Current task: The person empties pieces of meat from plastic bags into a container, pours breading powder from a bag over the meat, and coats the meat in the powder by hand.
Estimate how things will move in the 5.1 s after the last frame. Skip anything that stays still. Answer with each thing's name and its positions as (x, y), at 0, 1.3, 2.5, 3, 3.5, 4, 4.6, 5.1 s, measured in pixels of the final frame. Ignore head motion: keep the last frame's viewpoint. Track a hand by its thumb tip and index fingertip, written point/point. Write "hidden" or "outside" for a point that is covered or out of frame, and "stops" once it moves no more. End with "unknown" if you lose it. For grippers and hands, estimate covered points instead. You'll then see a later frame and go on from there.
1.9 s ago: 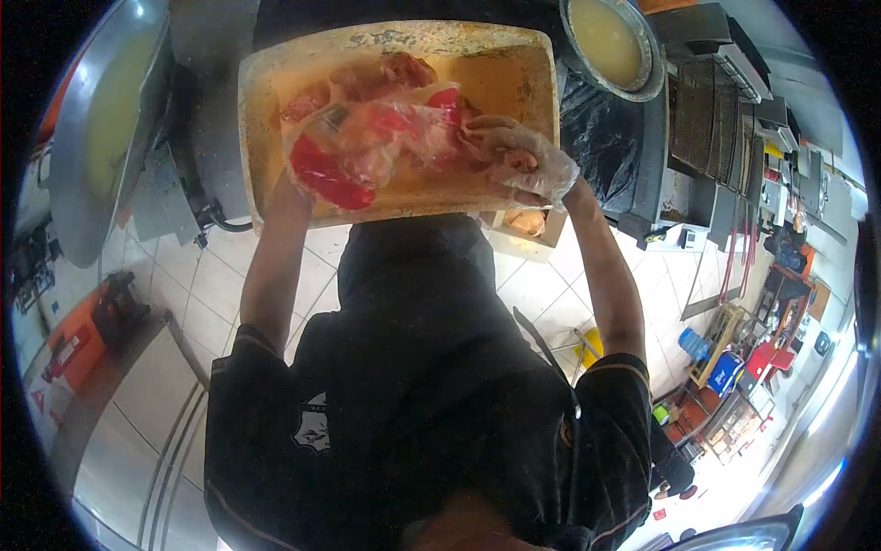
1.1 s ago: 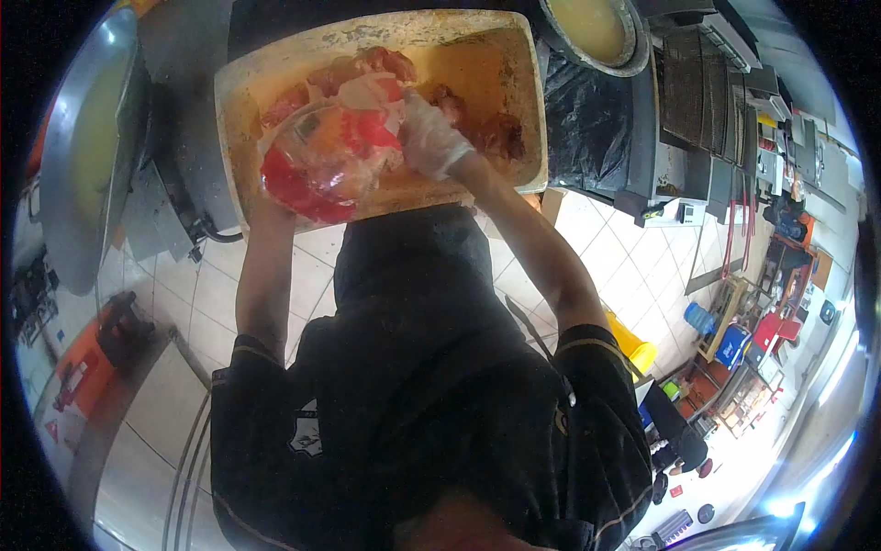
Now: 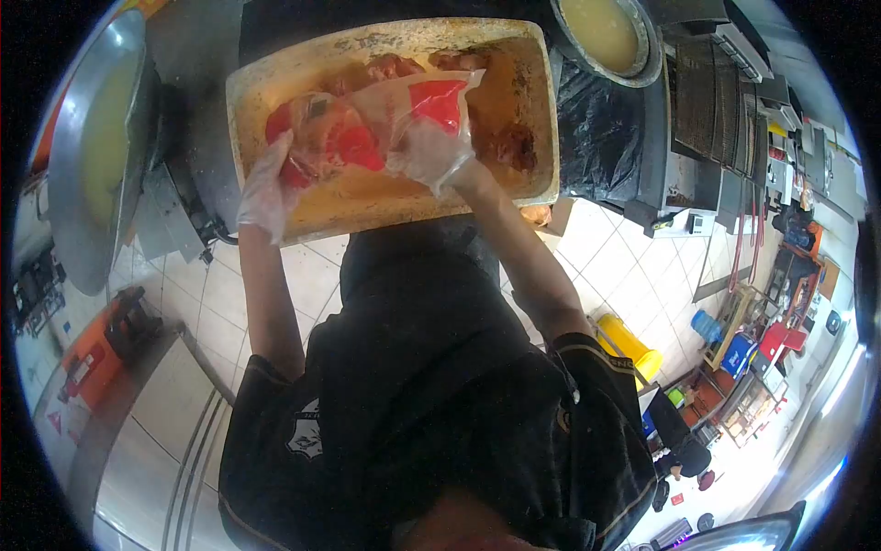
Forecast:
clear and red plastic meat bag: (365, 127) (390, 127) (360, 120) (374, 126) (368, 111) (364, 103) (335, 113) (340, 142)
clump of raw meat pieces: hidden hidden hidden hidden hidden (411, 118) (424, 131) (435, 116)
left hand: (278, 133)/(291, 118) (322, 125)/(322, 98) (316, 99)/(316, 90) (339, 94)/(332, 83) (307, 69)/(306, 67) (304, 80)/(288, 78) (283, 91)/(249, 92) (289, 83)/(273, 85)
right hand: (390, 156)/(386, 144) (396, 127)/(395, 109) (391, 142)/(389, 117) (401, 159)/(387, 135) (393, 161)/(392, 119) (409, 125)/(423, 101) (425, 154)/(451, 121) (466, 120)/(467, 104)

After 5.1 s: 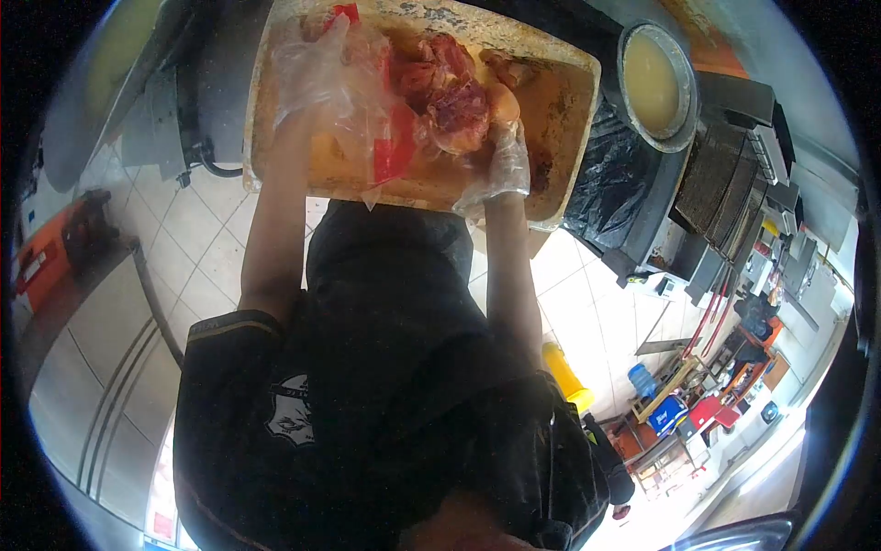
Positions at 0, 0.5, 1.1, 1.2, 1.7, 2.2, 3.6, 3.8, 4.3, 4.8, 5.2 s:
clear and red plastic meat bag: (369, 103) (358, 82) (358, 82) (358, 82) (358, 82) (358, 82) (331, 88) (326, 74) (352, 48) (347, 93) (349, 48)
clump of raw meat pieces: (465, 110) (460, 113) (481, 121) (484, 122) (491, 126) (494, 125) (461, 95) stops
left hand: (345, 24)/(323, 20) (452, 89)/(456, 79) (448, 102)/(444, 70) (452, 103)/(453, 77) (486, 83)/(466, 87) (470, 117)/(472, 87) (308, 44)/(298, 43) (279, 48)/(276, 36) (300, 46)/(293, 27) (264, 37)/(278, 23) (341, 14)/outside
right hand: (498, 126)/(502, 110) (475, 114)/(490, 84) (504, 134)/(514, 111) (508, 136)/(517, 114) (524, 138)/(525, 125) (529, 137)/(538, 111) (385, 143)/(377, 136) (391, 134)/(383, 120) (415, 98)/(395, 92) (385, 123)/(372, 90) (417, 109)/(414, 70)

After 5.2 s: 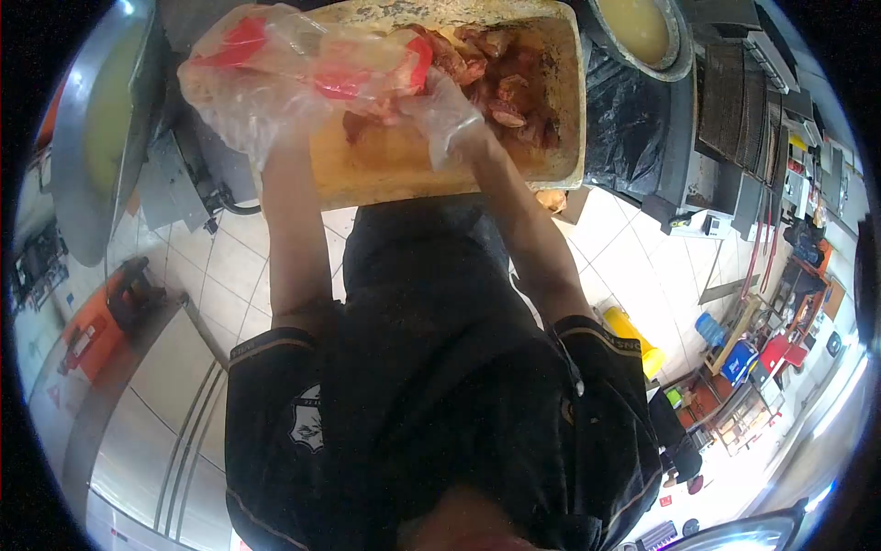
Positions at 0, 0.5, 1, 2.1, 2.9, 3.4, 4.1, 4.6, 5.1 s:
clear and red plastic meat bag: (310, 66) (383, 81) (383, 90) (363, 70) (637, 240) (599, 227) (566, 196) stops
left hand: (298, 39)/(272, 29) (411, 122)/(398, 56) (368, 40)/(338, 4) (266, 71)/(293, 44) (609, 187)/(622, 144) (538, 87)/(512, 51) (520, 63)/(487, 39) (356, 103)/(342, 59) (407, 81)/(402, 46)
right hand: (399, 101)/(385, 66) (411, 94)/(413, 65) (429, 121)/(433, 88) (455, 72)/(446, 67) (651, 266)/(638, 229) (593, 231)/(599, 226) (618, 212)/(627, 208) (521, 134)/(532, 108) (421, 68)/(439, 60)

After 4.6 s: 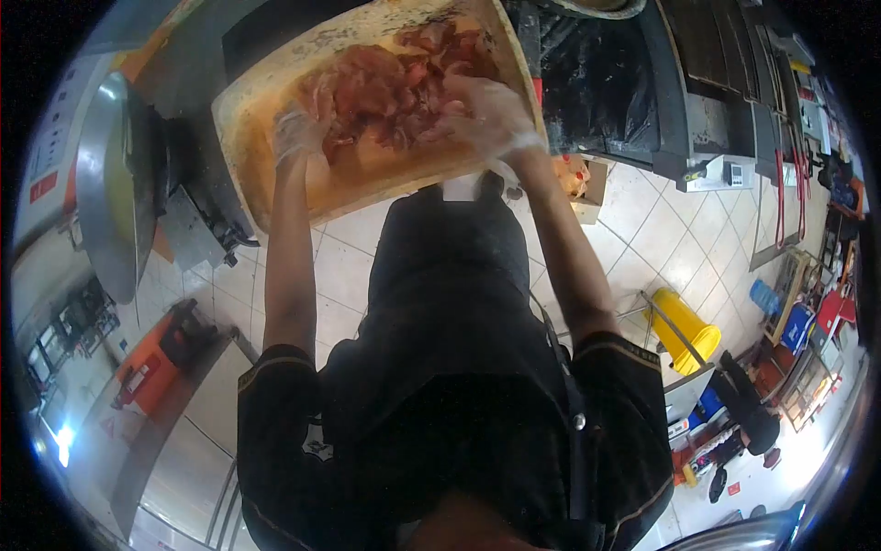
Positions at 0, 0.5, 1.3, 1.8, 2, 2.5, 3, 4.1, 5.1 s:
purple plastic lid: hidden hidden hidden hidden (318, 227) (318, 227) (349, 174) (340, 152) (348, 141)
left hand: (325, 129)/(303, 95) (357, 99)/(345, 69) (355, 116)/(357, 89) (239, 180)/(231, 162) (224, 275)/(218, 277) (352, 222)/(352, 215) (340, 195)/(344, 183) (333, 175)/(329, 166) (331, 166)/(326, 159)
right hand: (450, 115)/(459, 86) (355, 84)/(376, 71) (362, 111)/(360, 92) (458, 101)/(452, 90) (563, 216)/(564, 204) (425, 230)/(422, 218) (368, 182)/(372, 180) (346, 176)/(350, 174) (350, 165)/(354, 169)

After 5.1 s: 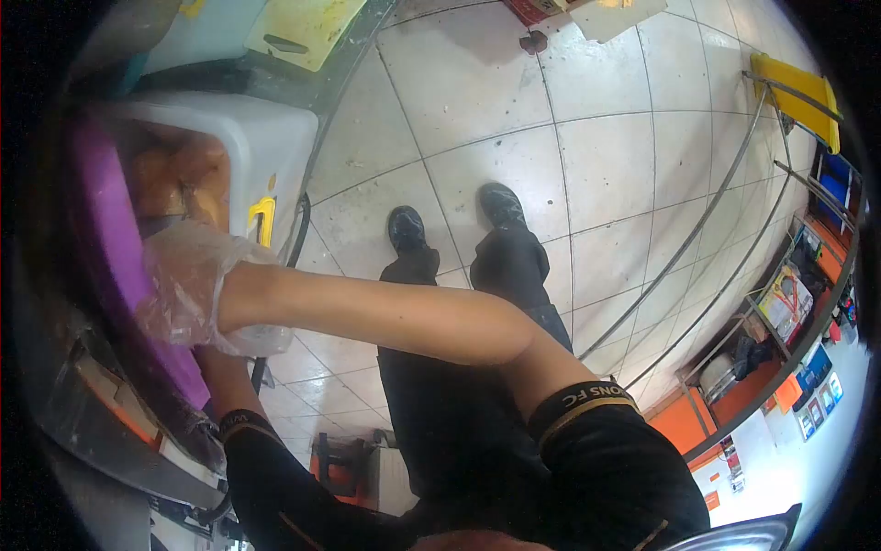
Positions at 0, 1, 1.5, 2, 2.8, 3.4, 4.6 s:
purple plastic lid: (127, 255) (204, 350) hidden hidden hidden hidden hidden
left hand: (201, 286)/(186, 284) outside/(249, 540) unknown
right hand: (166, 287)/(193, 272) (201, 281)/(205, 271) outside unknown

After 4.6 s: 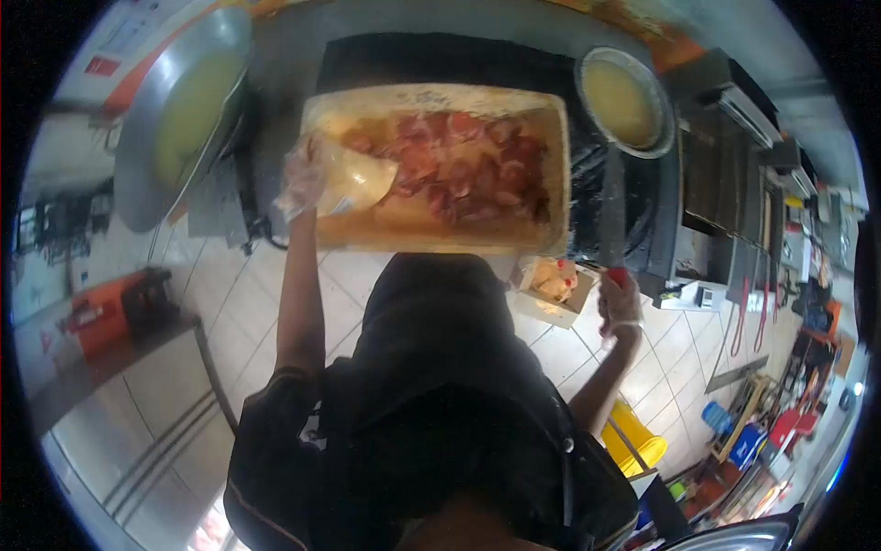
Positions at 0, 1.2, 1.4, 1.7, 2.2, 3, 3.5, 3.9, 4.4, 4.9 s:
bag of breading powder: (350, 179) (350, 170) (338, 173) (340, 178) (349, 169) (344, 176) (349, 181) (351, 181) (330, 188) (338, 186)
large knife with red handle: (614, 227) (393, 217) (399, 194) (385, 207) (372, 212) (467, 151) (587, 240) hidden hidden hidden
left hand: (319, 146)/(312, 142) (342, 160)/(339, 144) (321, 127)/(317, 129) (311, 130)/(303, 128) (338, 148)/(323, 132) (332, 146)/(329, 139) (314, 171)/(314, 161) (316, 173)/(302, 168) (306, 157)/(304, 152) (272, 151)/(282, 155)
right hand: (602, 269)/(601, 272) (400, 261)/(421, 259) (406, 257)/(426, 250) (400, 257)/(420, 255) (370, 255)/(386, 256) (445, 206)/(468, 211) (578, 255)/(579, 255) (530, 181)/(535, 169) (324, 193)/(319, 183) (343, 184)/(341, 182)

